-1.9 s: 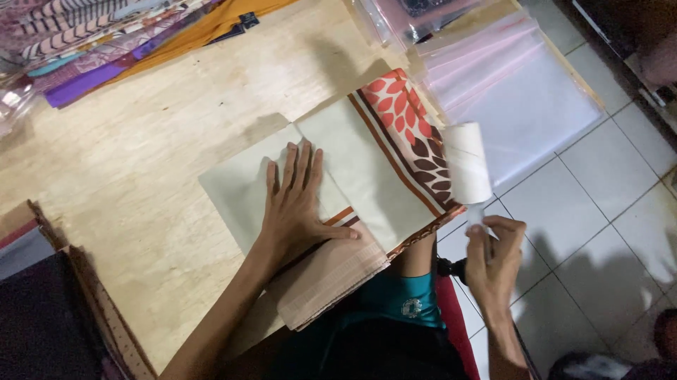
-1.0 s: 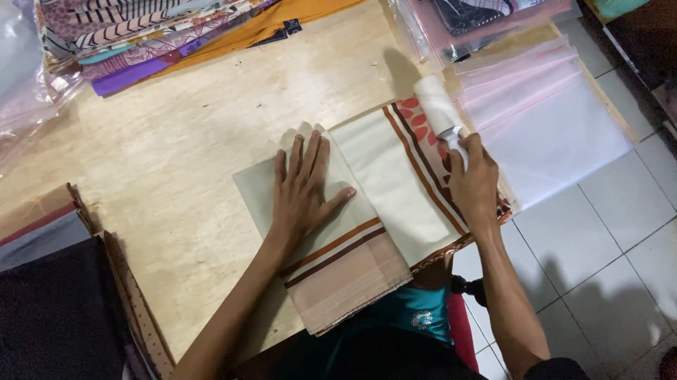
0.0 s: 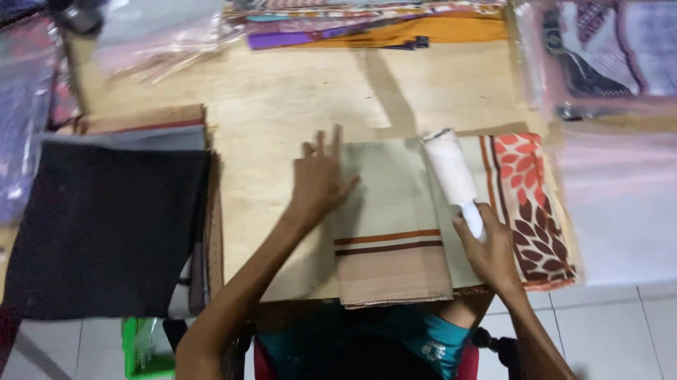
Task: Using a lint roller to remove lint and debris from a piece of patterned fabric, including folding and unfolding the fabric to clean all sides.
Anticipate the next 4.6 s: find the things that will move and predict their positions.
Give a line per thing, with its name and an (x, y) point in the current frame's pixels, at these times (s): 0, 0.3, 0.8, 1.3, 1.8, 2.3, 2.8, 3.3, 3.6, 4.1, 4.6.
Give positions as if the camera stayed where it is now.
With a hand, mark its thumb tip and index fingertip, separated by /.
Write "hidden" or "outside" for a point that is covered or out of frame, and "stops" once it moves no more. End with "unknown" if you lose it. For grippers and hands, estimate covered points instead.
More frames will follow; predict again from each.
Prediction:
white lint roller: (455, 179) (400, 212) (357, 150) (374, 164) (371, 205) (414, 286) (427, 277) (473, 238) (423, 219) (408, 149) (400, 174)
left hand: (355, 182)/(337, 128) (391, 322)/(410, 268) (386, 327)/(410, 288) (369, 312)/(382, 269) (375, 152)/(378, 148) (370, 159)/(375, 150) (406, 184)/(428, 163) (434, 228)/(451, 193) (424, 328)/(461, 292) (417, 323)/(459, 298) (428, 329)/(471, 288)
right hand: (458, 220)/(463, 216) (436, 238)/(431, 219) (387, 159)/(386, 150) (405, 172)/(403, 163) (407, 213)/(400, 206) (466, 272)/(453, 277) (472, 281)/(462, 272) (512, 252)/(504, 230) (463, 221)/(454, 213) (438, 159)/(436, 143) (433, 183)/(425, 165)

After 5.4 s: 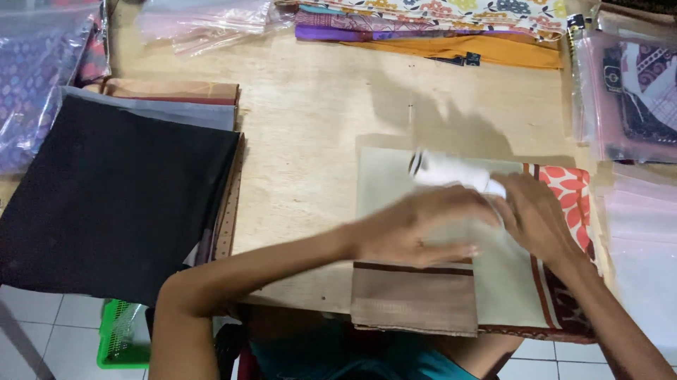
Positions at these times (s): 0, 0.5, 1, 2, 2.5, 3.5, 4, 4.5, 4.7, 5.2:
white lint roller: (459, 175) (447, 243) (452, 355) (443, 155) (450, 160) (444, 262) (479, 331) (454, 210) (450, 173) (462, 132)
left hand: (479, 251)/(496, 229) (450, 186)/(465, 183) (453, 186)/(479, 162) (424, 356)/(480, 344) (432, 349)/(480, 347) (456, 181)/(467, 179) (494, 228)/(515, 202) (441, 333)/(486, 338) (433, 334)/(485, 342) (455, 359)/(510, 322)
right hand: (495, 199)/(493, 180) (482, 262)/(482, 242) (513, 359)/(490, 339) (474, 168)/(474, 153) (480, 174)/(478, 159) (480, 273)/(478, 258) (519, 343)/(515, 317) (489, 222)/(489, 206) (482, 186)/(482, 169) (490, 153)/(487, 138)

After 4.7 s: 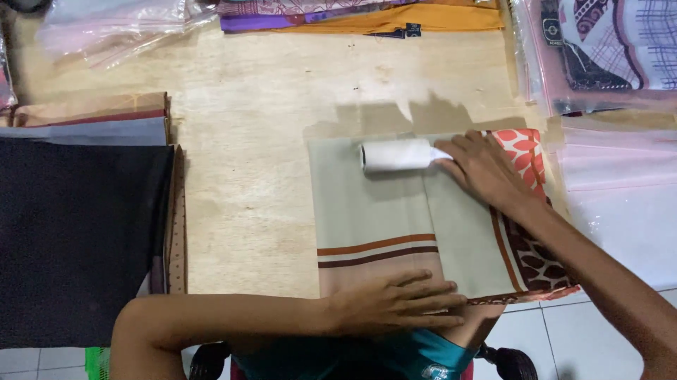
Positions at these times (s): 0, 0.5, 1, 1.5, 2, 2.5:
white lint roller: (405, 155) (409, 112) (342, 183) (368, 303) (442, 295) (418, 230)
left hand: (409, 321)/(457, 322) (423, 352)/(473, 304) (365, 154)/(375, 167) (351, 168)/(368, 165) (427, 224)/(446, 196) (380, 316)/(449, 339)
right hand: (438, 164)/(437, 146) (439, 129)/(435, 114) (375, 184)/(375, 173) (407, 297)/(402, 278) (485, 296)/(477, 276) (455, 229)/(451, 213)

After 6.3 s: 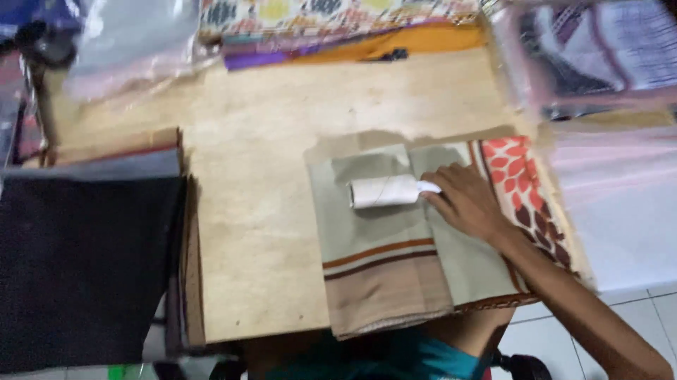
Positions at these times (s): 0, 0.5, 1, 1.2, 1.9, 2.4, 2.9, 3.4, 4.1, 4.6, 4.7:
white lint roller: (394, 190) (396, 193) (393, 189) (398, 192) (398, 148) (389, 179) (350, 223) (327, 152) (340, 204) (373, 345) (381, 360)
right hand: (424, 193)/(422, 183) (425, 194)/(422, 183) (425, 191)/(420, 181) (430, 196)/(428, 184) (428, 153)/(428, 140) (419, 180)/(418, 166) (384, 213)/(381, 197) (356, 157)/(358, 146) (374, 208)/(369, 197) (416, 337)/(409, 319) (424, 351)/(417, 329)

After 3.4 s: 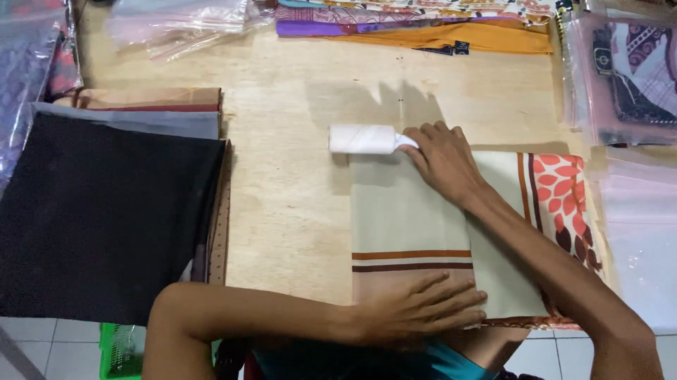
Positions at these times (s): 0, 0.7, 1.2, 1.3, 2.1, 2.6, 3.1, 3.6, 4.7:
white lint roller: (371, 139) (377, 196) (388, 343) (394, 359) (483, 345) (481, 288) (518, 270) (466, 292) (476, 190)
left hand: (434, 344)/(481, 316) (403, 151)/(411, 146) (387, 179)/(391, 167) (385, 176)/(391, 166) (441, 241)/(461, 201) (451, 328)/(486, 277) (444, 326)/(481, 277) (376, 161)/(359, 139) (457, 243)/(458, 165)
right hand: (403, 149)/(405, 138) (413, 205)/(408, 193) (434, 342)/(431, 324) (439, 357)/(436, 334) (516, 368)/(511, 343) (492, 344)/(503, 327) (509, 324)/(535, 309) (448, 345)/(469, 319) (481, 239)/(484, 226)

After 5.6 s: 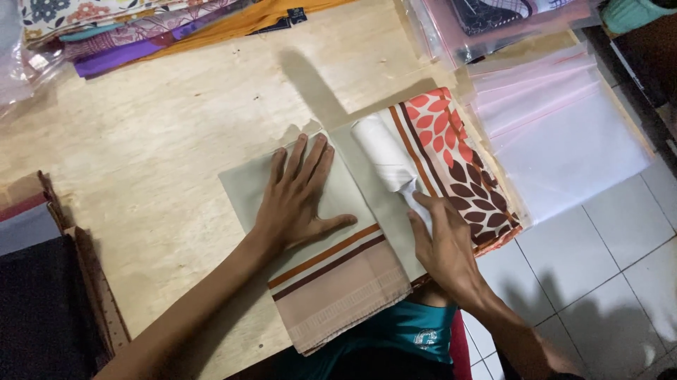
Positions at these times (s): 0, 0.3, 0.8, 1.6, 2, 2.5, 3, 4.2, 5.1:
white lint roller: (388, 163) (381, 166) (377, 165) (469, 113) (383, 252) outside (241, 376) (253, 301) (431, 231)
pale green fabric with leaf pattern and stripes: (370, 213) (370, 213) (370, 213) (370, 213) (370, 213) (374, 213) (370, 215) (312, 241) (336, 226)
left hand: (358, 221)/(333, 148) (359, 221)/(333, 148) (358, 221)/(332, 149) (357, 224)/(327, 147) (329, 192)/(307, 131) (239, 181)/(222, 182) (233, 182)/(224, 171) (177, 172)/(184, 170) (325, 147)/(344, 128)
right hand: (411, 215)/(412, 196) (403, 211)/(403, 193) (397, 211)/(395, 195) (473, 166)/(478, 147) (395, 296)/(411, 263) (324, 352)/(318, 340) (311, 336)/(310, 334) (285, 369)/(294, 355) (405, 292)/(412, 280)

